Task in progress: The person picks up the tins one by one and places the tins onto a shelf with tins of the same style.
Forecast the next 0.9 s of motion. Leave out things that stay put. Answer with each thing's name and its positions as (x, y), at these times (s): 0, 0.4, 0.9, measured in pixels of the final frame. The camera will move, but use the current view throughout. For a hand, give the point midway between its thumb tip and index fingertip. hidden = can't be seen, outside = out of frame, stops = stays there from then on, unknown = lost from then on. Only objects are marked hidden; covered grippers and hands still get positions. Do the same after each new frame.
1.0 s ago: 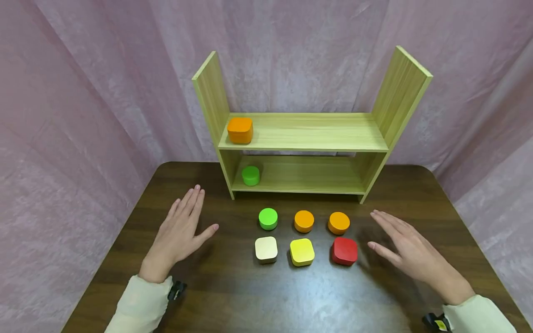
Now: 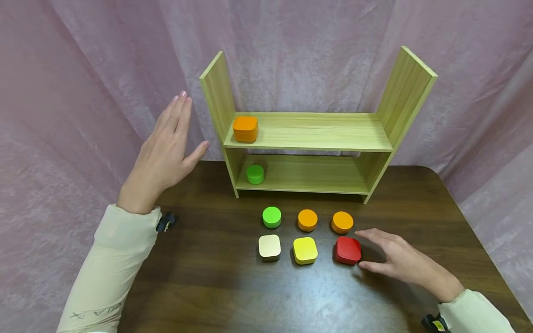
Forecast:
left hand: (197, 122) (206, 90) (208, 84)

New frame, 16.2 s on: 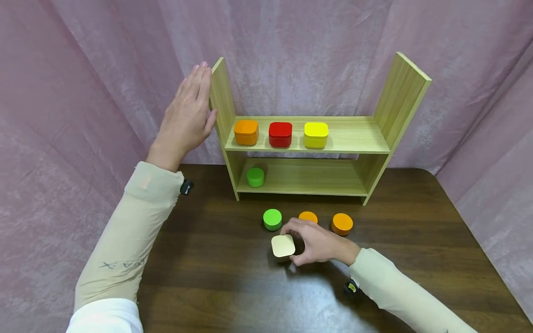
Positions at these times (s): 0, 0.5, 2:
gold square tin: hidden (305, 236) (361, 143)

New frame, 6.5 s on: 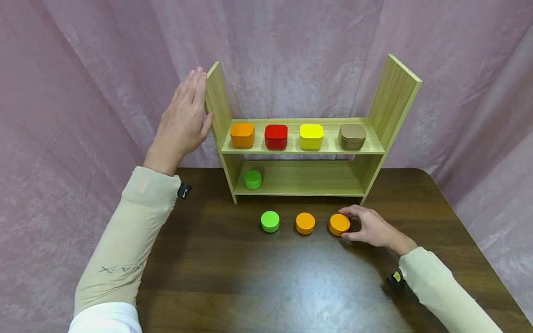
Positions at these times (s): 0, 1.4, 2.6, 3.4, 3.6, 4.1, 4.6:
orange round tin: (339, 224) (308, 206) (278, 183) stops
right hand: (337, 224) (305, 207) (276, 183) (276, 181) (277, 181) (287, 186) (302, 201)

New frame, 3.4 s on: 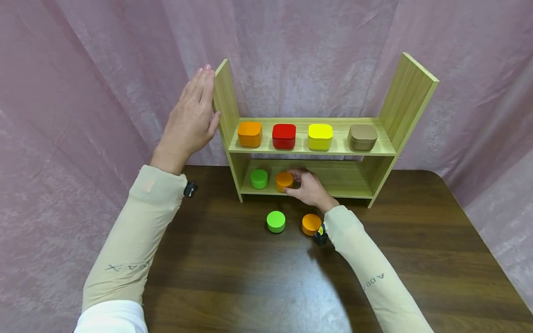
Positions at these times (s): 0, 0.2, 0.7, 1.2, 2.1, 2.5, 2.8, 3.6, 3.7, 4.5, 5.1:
orange round tin: (311, 224) (311, 224) (311, 224) (311, 224) (311, 224) (311, 224) (311, 223) (313, 221) (314, 217) (311, 195) (309, 181)
right hand: (283, 181) (283, 181) (294, 186) (309, 202) (313, 222) (311, 223) (310, 223) (312, 221) (313, 217) (310, 196) (308, 182)

